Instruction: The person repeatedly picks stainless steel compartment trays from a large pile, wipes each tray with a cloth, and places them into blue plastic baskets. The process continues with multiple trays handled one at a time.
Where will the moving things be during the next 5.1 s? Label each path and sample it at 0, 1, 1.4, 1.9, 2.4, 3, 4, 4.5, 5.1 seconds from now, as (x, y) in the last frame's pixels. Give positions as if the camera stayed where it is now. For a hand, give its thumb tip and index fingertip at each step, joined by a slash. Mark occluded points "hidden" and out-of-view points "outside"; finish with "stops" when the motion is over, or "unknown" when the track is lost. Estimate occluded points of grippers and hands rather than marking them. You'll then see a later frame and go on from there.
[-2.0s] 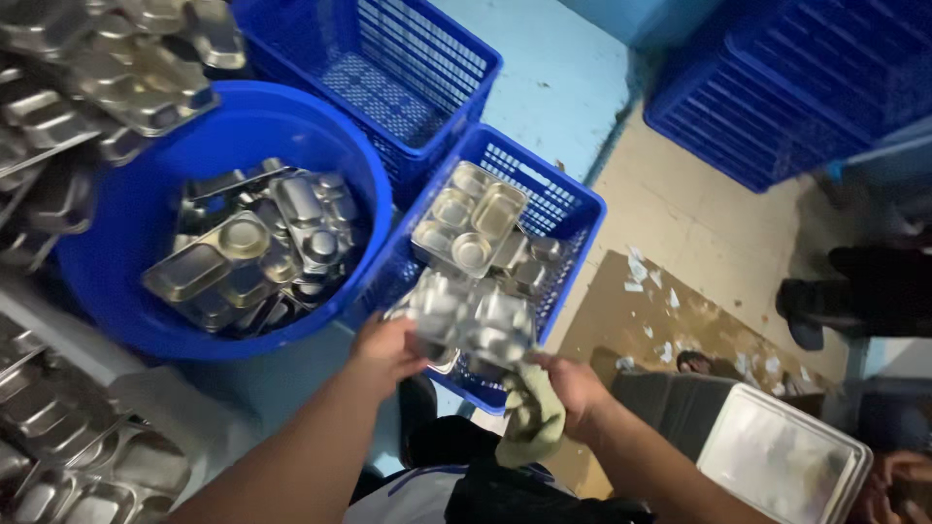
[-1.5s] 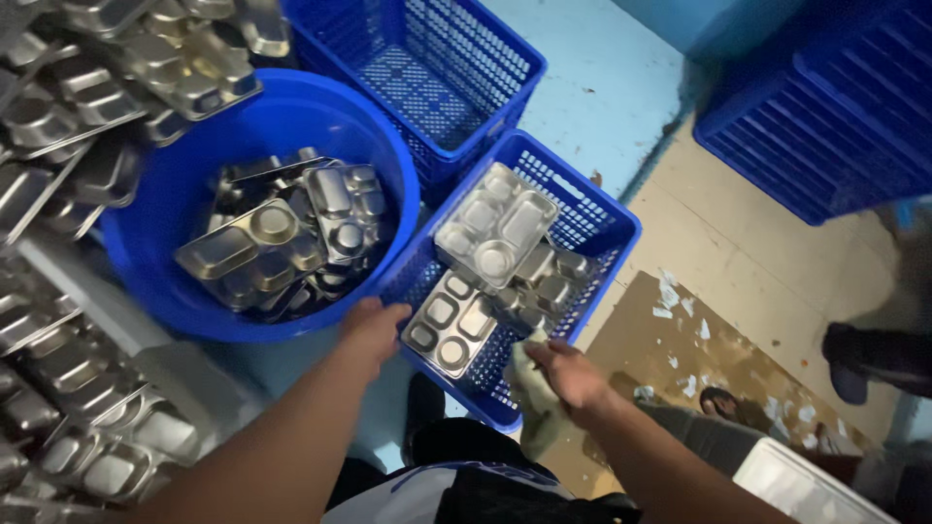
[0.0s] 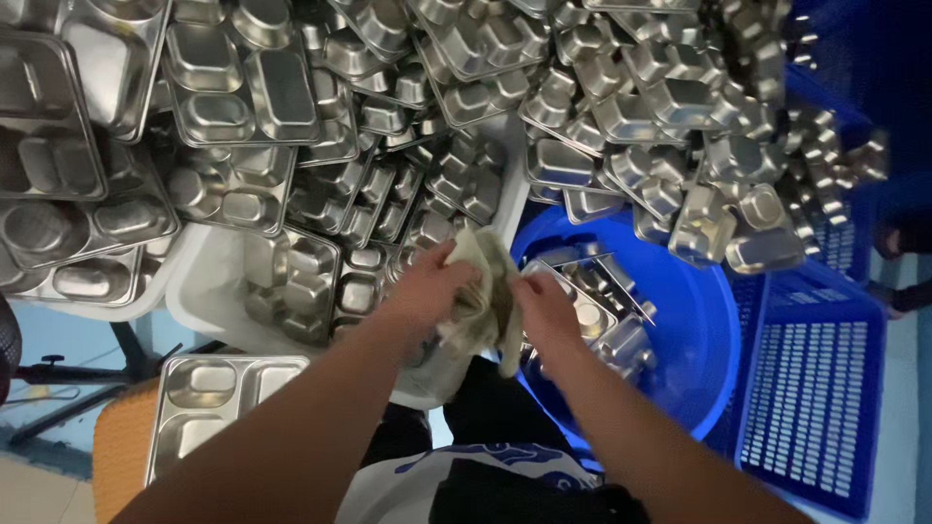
pale green cloth: (482, 298) (506, 336) (508, 330) (514, 168) outside (579, 342) (751, 466) (877, 432) (931, 408)
steel compartment tray: (427, 237) (441, 236) (452, 227) (456, 145) (405, 183) (473, 357) outside outside outside
left hand: (476, 274)/(471, 253) (408, 262)/(415, 261) (424, 232)/(428, 232) (398, 195)/(431, 186) (333, 112)/(439, 138) (402, 229)/(550, 190) outside/(868, 523) outside outside
right hand: (514, 286)/(508, 285) (550, 353)/(550, 330) (550, 355)/(549, 326) (529, 135)/(495, 137) (366, 131)/outside (532, 424)/(608, 234) (833, 456)/(777, 406) outside/(884, 353) outside/(807, 367)

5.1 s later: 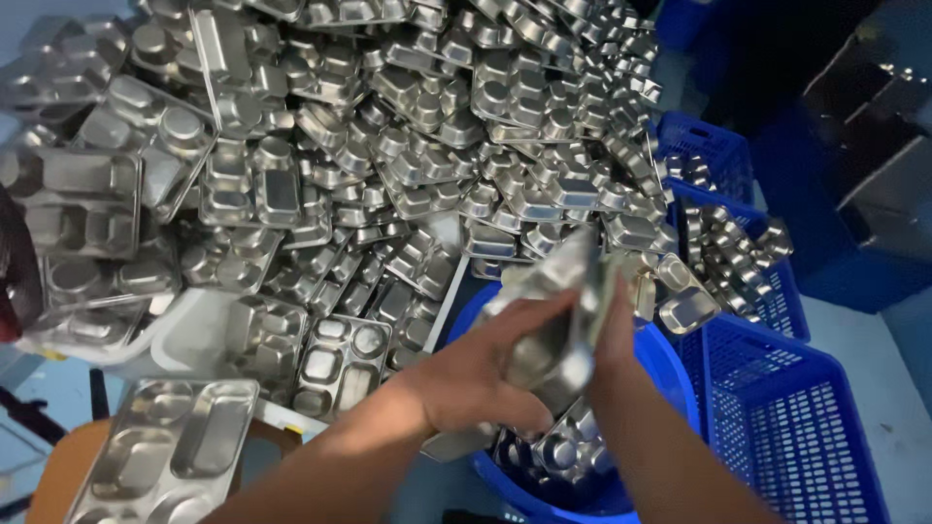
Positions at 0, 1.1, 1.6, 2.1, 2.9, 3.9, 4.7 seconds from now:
pale green cloth: (612, 284) (480, 327) (544, 267) (604, 268) (499, 383) (450, 370) (708, 415)
steel compartment tray: (536, 335) (461, 386) (494, 384) (494, 378) (456, 340) (503, 243) (609, 302)
left hand: (537, 427)/(571, 295) (447, 331)/(444, 324) (451, 314)/(455, 304) (421, 325)/(464, 317) (391, 293)/(418, 280) (405, 213)/(440, 209) (510, 251)/(538, 275)
right hand: (623, 274)/(550, 278) (492, 321)/(468, 322) (544, 288)/(552, 276) (578, 291)/(584, 286) (491, 362)/(495, 366) (536, 322)/(506, 308) (646, 372)/(673, 381)

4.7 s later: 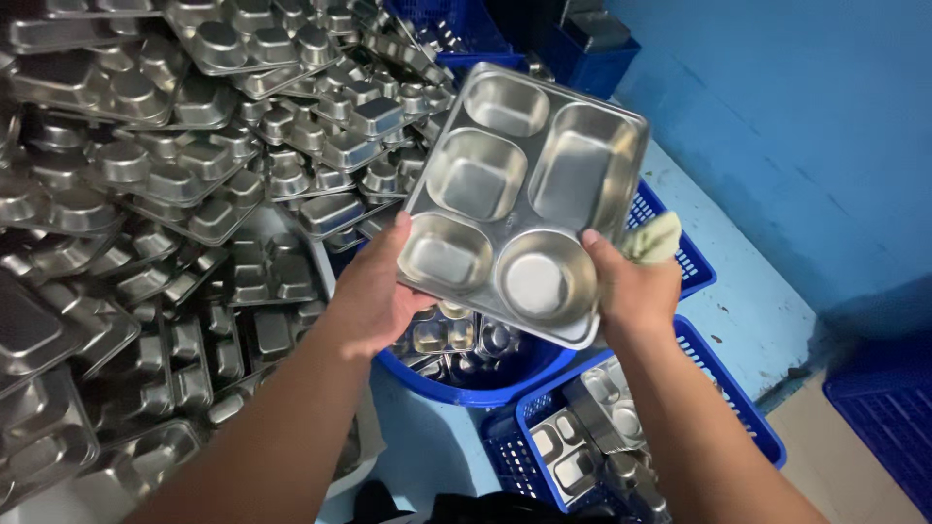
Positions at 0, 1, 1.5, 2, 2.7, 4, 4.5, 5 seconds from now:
pale green cloth: (651, 240) (741, 219) (790, 330) (714, 301) (701, 453) (583, 430) (445, 390) (358, 450)
steel compartment tray: (521, 201) (635, 251) (604, 241) (570, 248) (556, 365) (665, 377) stops
left hand: (398, 216)/(438, 219) (633, 286)/(633, 273) (570, 287)/(580, 288) (628, 211)/(631, 243) (682, 398)/(664, 402) (587, 409)/(569, 402) (457, 417)/(439, 388) (350, 497)/(326, 484)
right hand: (588, 241)/(605, 230) (698, 234)/(731, 223) (833, 291)/(759, 285) (702, 342)/(697, 309) (732, 367)/(681, 385) (612, 415)/(588, 408) (473, 392)/(454, 415) (362, 423)/(342, 430)

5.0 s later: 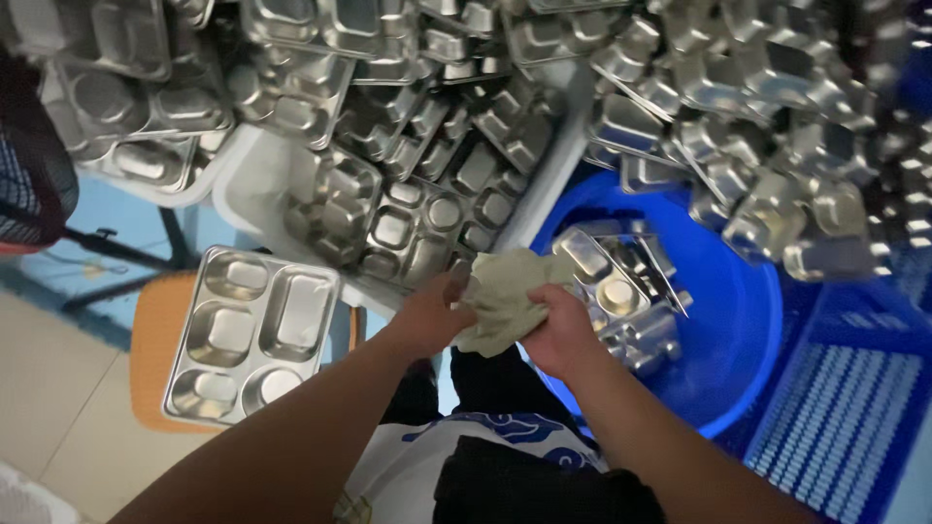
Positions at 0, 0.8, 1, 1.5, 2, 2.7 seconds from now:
pale green cloth: (507, 297) (384, 357) (372, 378) (367, 394) (402, 236) hidden
steel compartment tray: (252, 339) (205, 269) (216, 286) (214, 301) (316, 288) (732, 405)
left hand: (474, 317)/(461, 287) (273, 370)/(261, 355) (278, 357)/(278, 340) (295, 377)/(293, 362) (295, 208)/(324, 210) (717, 454)/(674, 410)
right hand: (533, 287)/(510, 271) (401, 355)/(385, 341) (386, 374)/(366, 359) (385, 392)/(374, 371) (389, 255)/(378, 245) (731, 291)/(671, 285)

